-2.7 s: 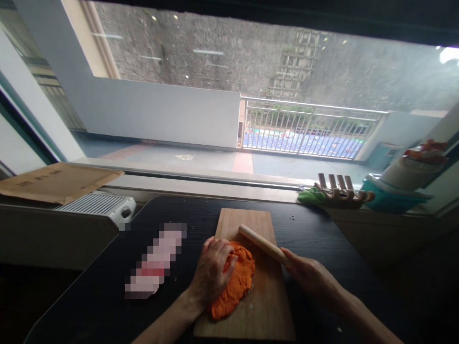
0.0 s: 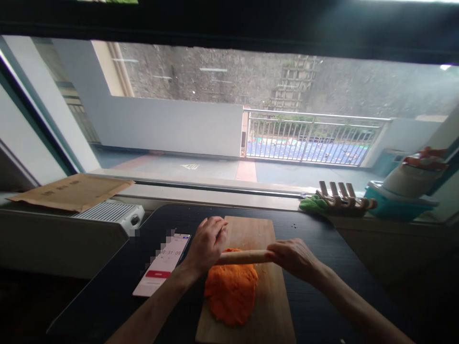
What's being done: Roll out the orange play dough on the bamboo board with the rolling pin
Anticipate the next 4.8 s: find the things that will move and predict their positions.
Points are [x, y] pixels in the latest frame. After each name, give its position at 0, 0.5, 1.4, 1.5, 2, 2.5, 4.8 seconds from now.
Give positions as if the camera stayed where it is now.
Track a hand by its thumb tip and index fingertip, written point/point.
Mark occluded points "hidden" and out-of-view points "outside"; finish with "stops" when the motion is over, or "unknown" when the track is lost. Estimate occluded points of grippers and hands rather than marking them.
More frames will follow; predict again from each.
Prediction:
wooden rolling pin: [246, 257] [231, 254] [219, 258] [219, 259] [222, 262] [224, 266] [216, 277]
left hand: [225, 228]/[229, 224] [211, 263]/[213, 264] [204, 272]/[209, 260] [203, 275]/[209, 260] [202, 280]/[209, 264] [201, 284]/[207, 266] unknown
right hand: [267, 253]/[272, 259] [234, 225]/[234, 221] [219, 235]/[219, 223] [221, 239]/[222, 227] [225, 243]/[225, 232] [224, 244]/[223, 233] [220, 235]/[223, 224]

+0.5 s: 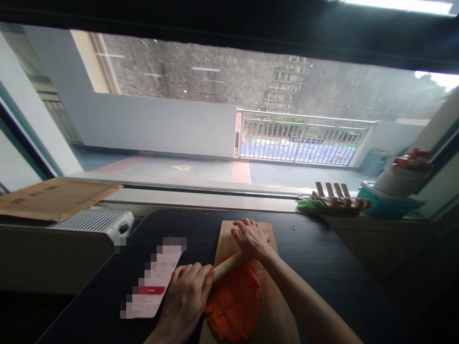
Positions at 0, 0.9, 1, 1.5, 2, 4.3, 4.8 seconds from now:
wooden rolling pin: [232, 263] [220, 269] [220, 270] [223, 273] [225, 277] [216, 289] [216, 305]
left hand: [211, 275]/[213, 275] [204, 286]/[208, 271] [203, 289]/[209, 272] [202, 295]/[209, 276] [201, 300]/[207, 280] unknown
right hand: [234, 231]/[233, 227] [218, 243]/[218, 230] [220, 248]/[220, 234] [225, 252]/[224, 239] [225, 252]/[223, 240] [219, 243]/[221, 230] [224, 252]/[226, 238]

